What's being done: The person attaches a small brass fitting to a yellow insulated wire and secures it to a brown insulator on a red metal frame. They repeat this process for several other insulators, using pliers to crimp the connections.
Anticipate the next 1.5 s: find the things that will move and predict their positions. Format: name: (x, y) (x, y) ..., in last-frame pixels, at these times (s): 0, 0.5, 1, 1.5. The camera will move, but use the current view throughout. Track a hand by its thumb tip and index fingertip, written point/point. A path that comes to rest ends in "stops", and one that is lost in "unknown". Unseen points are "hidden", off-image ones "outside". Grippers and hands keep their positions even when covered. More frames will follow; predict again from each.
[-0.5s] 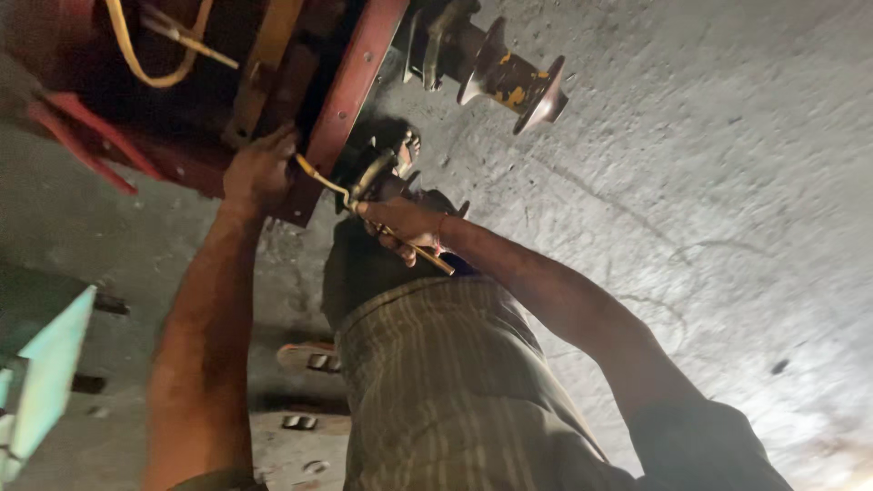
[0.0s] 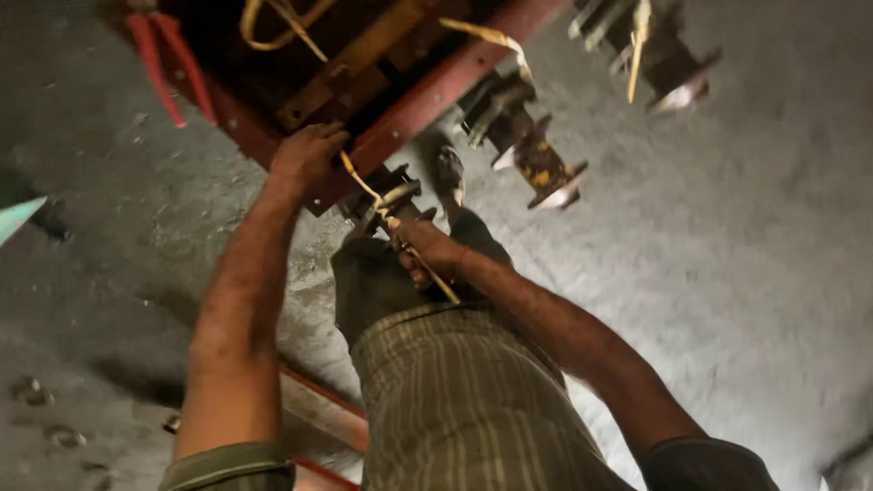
yellow insulated wire with twisted end: (381, 209) (381, 199) (384, 206) (418, 194)
left hand: (337, 149)/(352, 132) (362, 203)/(343, 186) (403, 252)/(387, 237) (420, 253)/(400, 234)
right hand: (392, 224)/(399, 250) (384, 215)/(376, 232) (388, 136)/(344, 120) (397, 150)/(375, 147)

